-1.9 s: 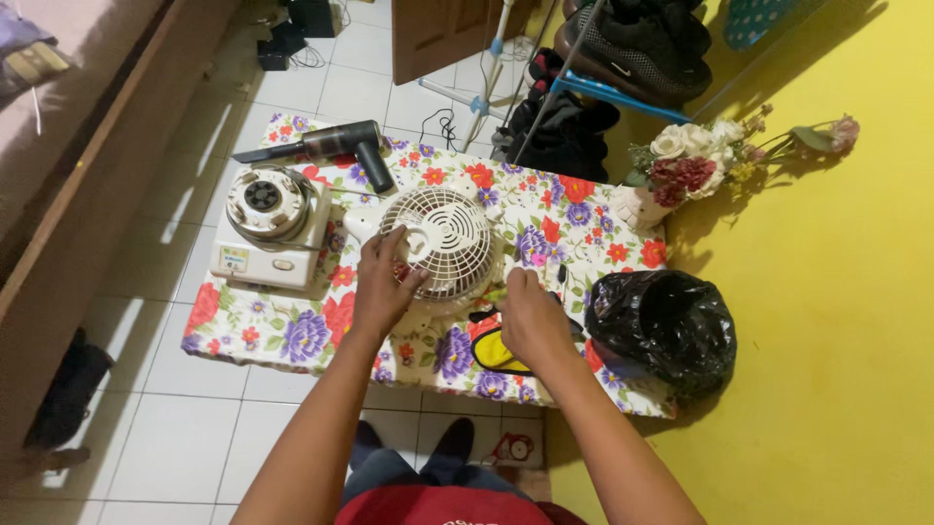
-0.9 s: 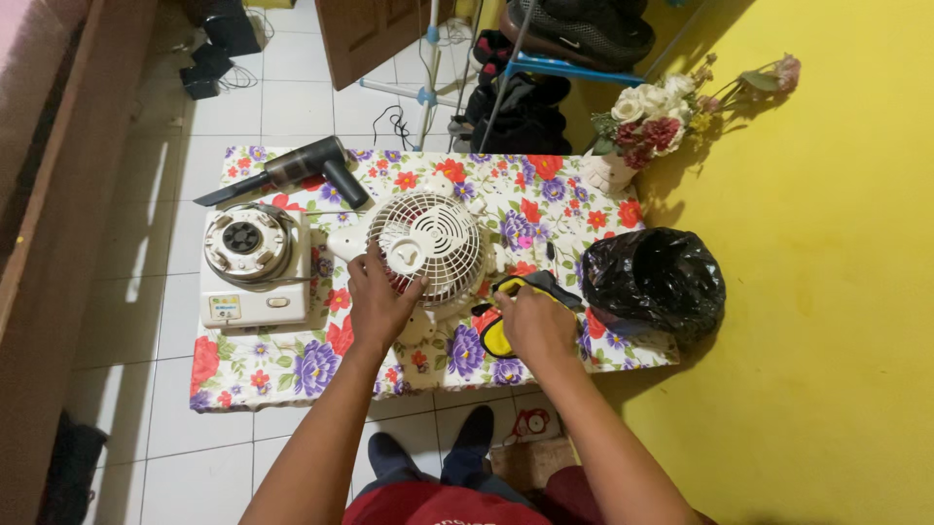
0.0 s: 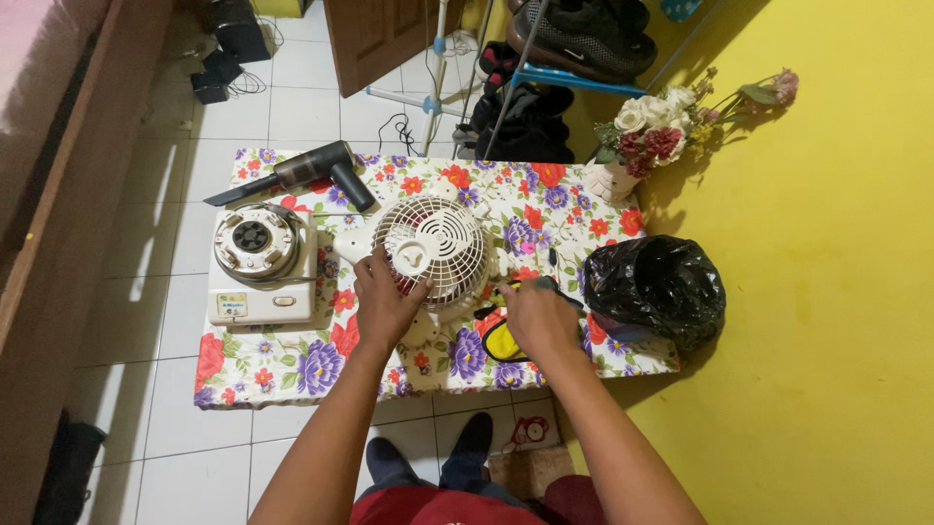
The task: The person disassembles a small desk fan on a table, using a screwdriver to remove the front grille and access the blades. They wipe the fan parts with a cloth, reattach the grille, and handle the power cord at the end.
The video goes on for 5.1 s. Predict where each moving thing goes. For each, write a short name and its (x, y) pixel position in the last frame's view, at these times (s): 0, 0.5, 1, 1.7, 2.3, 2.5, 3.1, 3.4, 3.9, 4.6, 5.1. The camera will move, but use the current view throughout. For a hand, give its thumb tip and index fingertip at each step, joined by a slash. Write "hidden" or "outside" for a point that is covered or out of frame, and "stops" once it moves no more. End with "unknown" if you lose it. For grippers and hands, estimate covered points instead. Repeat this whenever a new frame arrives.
screwdriver with yellow-green handle: (509, 287) (507, 291) (505, 293) (504, 306) (502, 306) (502, 305) (499, 297) hidden hidden hidden hidden
right hand: (507, 294)/(528, 303) (513, 310)/(524, 284) (504, 306)/(522, 297) (501, 315)/(515, 297) (497, 316)/(511, 297) (499, 315)/(512, 296) (516, 302)/(503, 278) (502, 298)/(508, 286) (499, 299)/(503, 282) (502, 291)/(503, 273) (485, 285)/(514, 282)

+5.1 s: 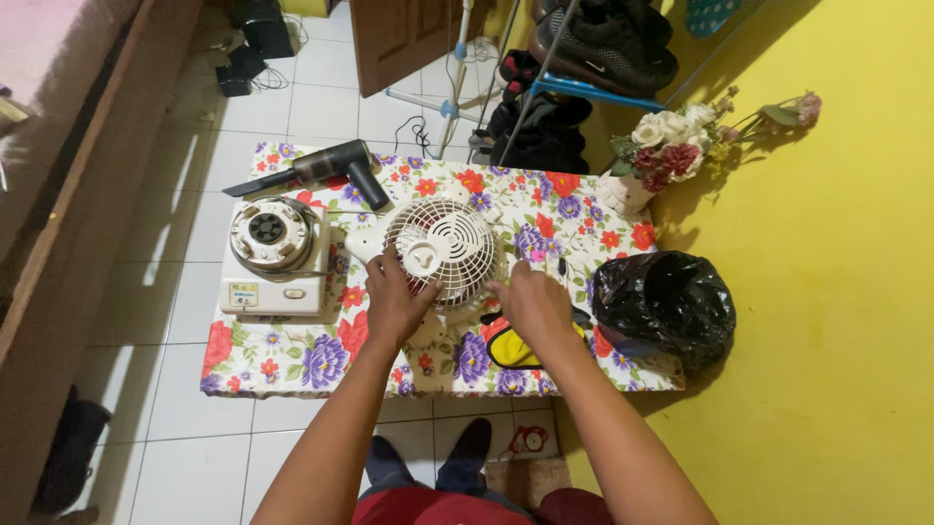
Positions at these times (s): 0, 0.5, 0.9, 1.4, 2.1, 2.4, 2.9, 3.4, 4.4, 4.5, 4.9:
right hand: (493, 290)/(522, 289) (503, 282)/(525, 275) (503, 285)/(529, 282) (494, 278)/(514, 272) (502, 277)/(527, 289) (504, 283)/(519, 276) (502, 285)/(526, 293) (498, 280)/(521, 277) (509, 299)/(507, 276) (495, 288)/(508, 273) (504, 286)/(512, 268)

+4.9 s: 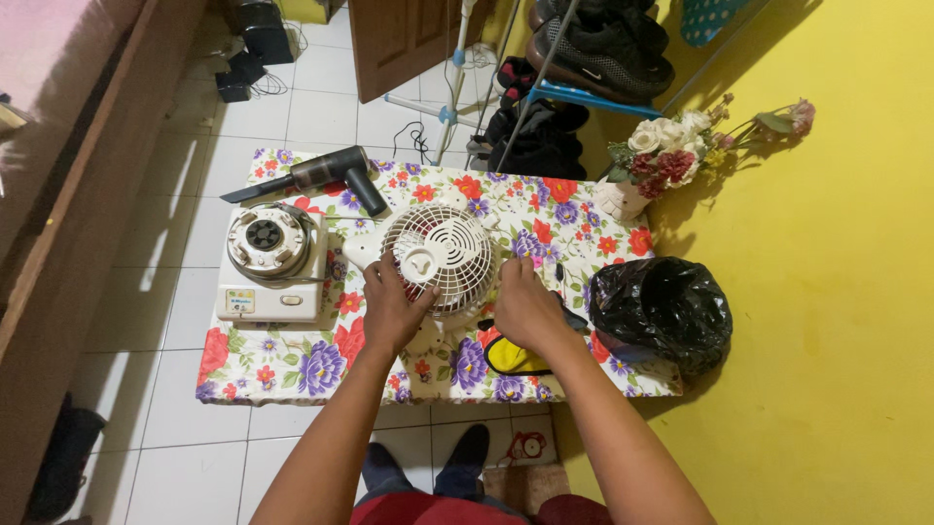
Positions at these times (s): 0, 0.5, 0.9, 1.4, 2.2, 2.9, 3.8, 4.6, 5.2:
screwdriver with yellow-green handle: hidden hidden hidden hidden hidden hidden (495, 289) (538, 278) (489, 288)
left hand: (438, 291)/(387, 251) (438, 292)/(389, 251) (437, 292)/(388, 251) (435, 292)/(387, 251) (435, 292)/(385, 251) (435, 291)/(386, 251) (433, 290)/(384, 250) (382, 294)/(375, 279) (381, 344)/(386, 336)
right hand: (502, 291)/(509, 274) (508, 296)/(519, 270) (498, 289)/(516, 269) (498, 284)/(521, 272) (490, 289)/(517, 289) (481, 285)/(516, 302) (482, 297)/(504, 297) (563, 265)/(547, 272) (512, 297)/(491, 285)

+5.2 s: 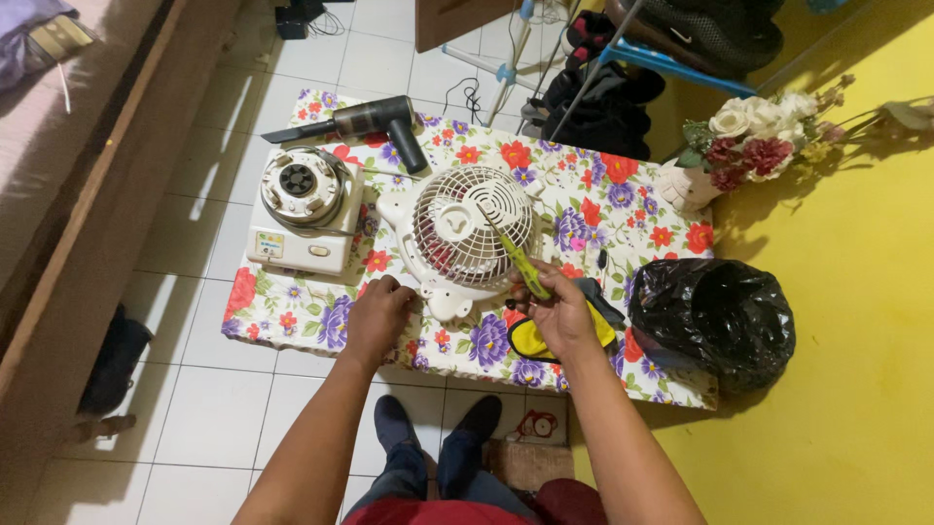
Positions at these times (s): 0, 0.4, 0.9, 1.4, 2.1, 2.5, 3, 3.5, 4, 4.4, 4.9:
screwdriver with yellow-green handle: (522, 264) (531, 272) (554, 271) (603, 257) (614, 248) (619, 255) (605, 251) (587, 242) (579, 240) (577, 236) (552, 233)
left hand: (406, 305)/(412, 298) (388, 270)/(389, 274) (469, 251)/(478, 249) (514, 240)/(519, 238) (527, 243)/(529, 239) (537, 255)/(538, 250) (512, 240)/(515, 220) (499, 238)/(462, 191) (502, 238)/(465, 191) stops
right hand: (546, 277)/(525, 261) (555, 291)/(538, 271) (563, 280)/(555, 267) (609, 268)/(602, 255) (622, 254)/(616, 243) (624, 261)/(622, 250) (611, 257)/(611, 245) (591, 247)/(592, 233) (583, 247)/(588, 233) (578, 241)/(582, 230) (562, 239)/(561, 226)

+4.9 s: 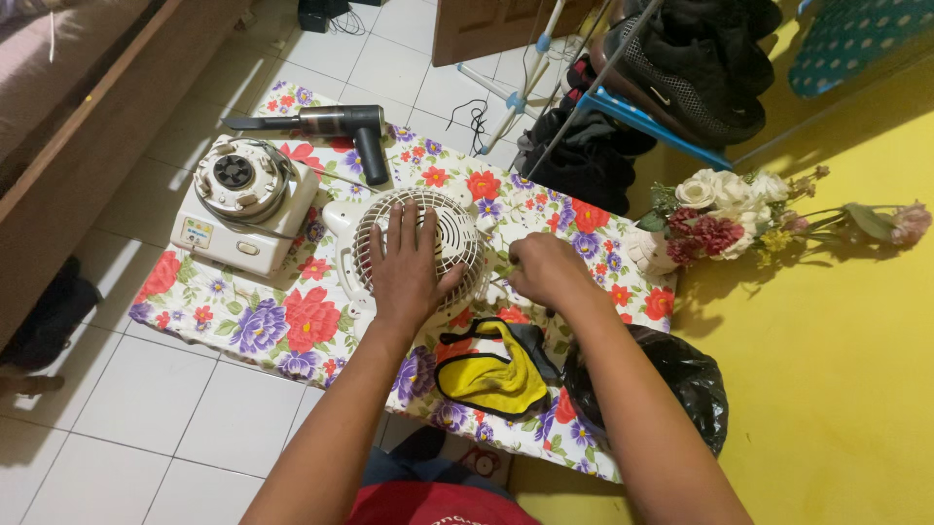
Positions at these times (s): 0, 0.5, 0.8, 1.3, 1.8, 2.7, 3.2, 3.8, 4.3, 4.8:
right hand: (516, 278)/(518, 264) (510, 261)/(519, 247) (506, 263)/(516, 244) (503, 257)/(520, 242) (500, 248)/(525, 241) (497, 247)/(532, 267) (491, 257)/(529, 264) (503, 254)/(533, 248) (497, 248)/(529, 241) (497, 254)/(527, 252)

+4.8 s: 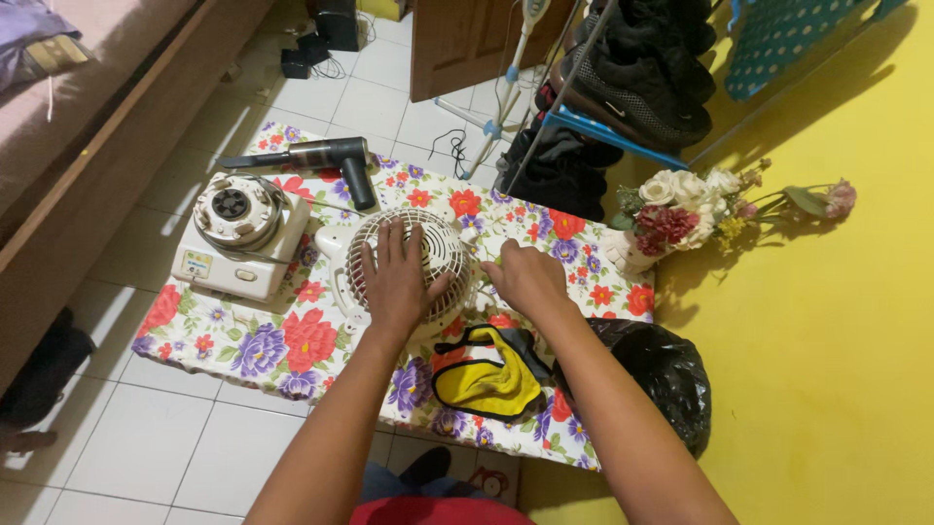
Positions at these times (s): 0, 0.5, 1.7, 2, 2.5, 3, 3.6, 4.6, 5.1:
small white and pink desk fan: (404, 267) (409, 269) (444, 244) (464, 232) (481, 222) (490, 216) (506, 215) stops
screwdriver with yellow-green handle: hidden (555, 245) (433, 334) (477, 317) (518, 292) (532, 290) (565, 269) (575, 265) (571, 276)
left hand: (447, 276)/(414, 227) (374, 254)/(365, 237) (418, 265)/(416, 282) (406, 249)/(411, 260) (370, 338)/(354, 291) (422, 344)/(418, 301) (405, 244)/(411, 234) (387, 291)/(392, 284) (386, 302)/(401, 286)
right hand: (483, 265)/(512, 262) (575, 244)/(574, 252) (424, 340)/(440, 301) (462, 313)/(479, 283) (498, 285)/(516, 262) (509, 277)/(528, 257) (542, 260)/(558, 248) (550, 255)/(561, 250) (544, 265)/(558, 255)

